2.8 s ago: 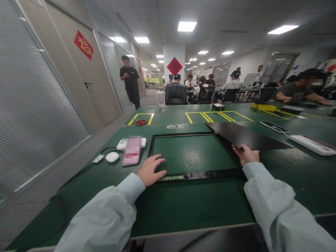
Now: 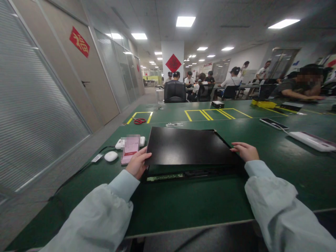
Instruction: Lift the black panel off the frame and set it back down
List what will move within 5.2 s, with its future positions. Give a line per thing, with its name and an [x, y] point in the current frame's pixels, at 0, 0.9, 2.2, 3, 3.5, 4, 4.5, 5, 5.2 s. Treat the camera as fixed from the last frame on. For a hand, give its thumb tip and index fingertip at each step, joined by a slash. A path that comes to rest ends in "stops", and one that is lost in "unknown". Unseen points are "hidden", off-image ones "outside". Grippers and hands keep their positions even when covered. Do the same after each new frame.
right hand: [235, 147]/[232, 145] [233, 149]/[231, 148] [233, 150]/[229, 149] [224, 152]/[224, 148] [232, 148]/[231, 148] stops

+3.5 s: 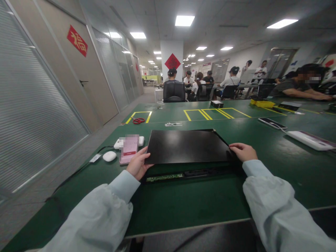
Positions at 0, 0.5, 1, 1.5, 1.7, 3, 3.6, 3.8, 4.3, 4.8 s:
left hand: [152, 155]/[152, 145] [153, 157]/[151, 146] [154, 158]/[153, 145] [154, 158]/[153, 145] [154, 156]/[153, 144] [153, 162]/[151, 155] [158, 166]/[155, 151] [158, 173]/[163, 164] [158, 174]/[164, 166] [150, 162]/[152, 152]

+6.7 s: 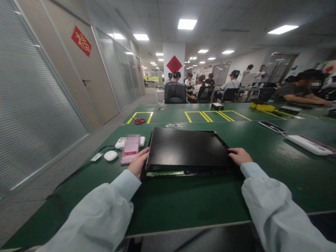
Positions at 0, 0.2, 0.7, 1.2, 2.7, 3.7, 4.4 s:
black flat panel: [187, 147] [188, 147] [187, 146] [188, 143] hidden [247, 137] [245, 136]
left hand: [153, 152]/[151, 146] [152, 155]/[154, 145] [152, 153]/[156, 144] [157, 156]/[158, 141] [154, 153]/[155, 150] [157, 162]/[158, 156] [158, 163]/[158, 157]

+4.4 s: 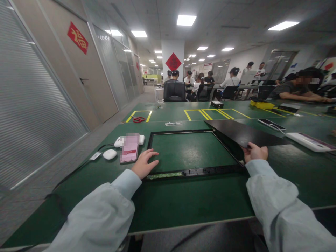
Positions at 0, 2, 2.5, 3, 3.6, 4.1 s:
black flat panel: [245, 134] [186, 144] stops
left hand: [157, 161]/[158, 155] [149, 154]/[149, 144] [149, 155]/[148, 146] [151, 157]/[150, 147] stops
right hand: [246, 142]/[258, 143] [234, 146]/[232, 144] [233, 146]/[233, 145] [232, 147]/[230, 148] [230, 150]/[228, 150] [231, 150]/[228, 150]

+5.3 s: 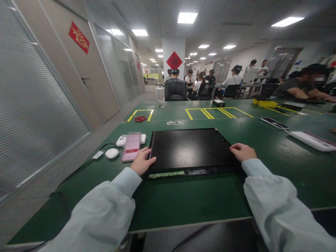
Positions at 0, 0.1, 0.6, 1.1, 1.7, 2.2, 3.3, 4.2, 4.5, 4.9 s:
right hand: [232, 150]/[230, 150] [232, 150]/[229, 150] [232, 149]/[230, 150] [233, 150]/[230, 150] [233, 150]/[231, 150] [236, 155]/[229, 149] [238, 153]/[232, 150] [234, 151]/[229, 148] stops

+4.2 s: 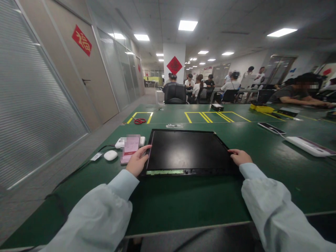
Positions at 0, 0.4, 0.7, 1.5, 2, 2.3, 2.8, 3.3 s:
black flat panel: [187, 149] [187, 149] [188, 148] [188, 147] [188, 147] [188, 146] [189, 144] [188, 140]
left hand: [149, 156]/[152, 146] [148, 154]/[148, 146] [152, 152]/[149, 145] [157, 153]/[156, 144] [156, 155]/[156, 144] [156, 155]/[156, 143] [158, 155]/[157, 140] [153, 153]/[152, 138]
right hand: [232, 156]/[227, 152] [232, 156]/[227, 152] [232, 156]/[227, 152] [232, 156]/[227, 152] [232, 156]/[227, 152] [232, 156]/[227, 152] [230, 151]/[228, 150] [229, 149]/[227, 149]

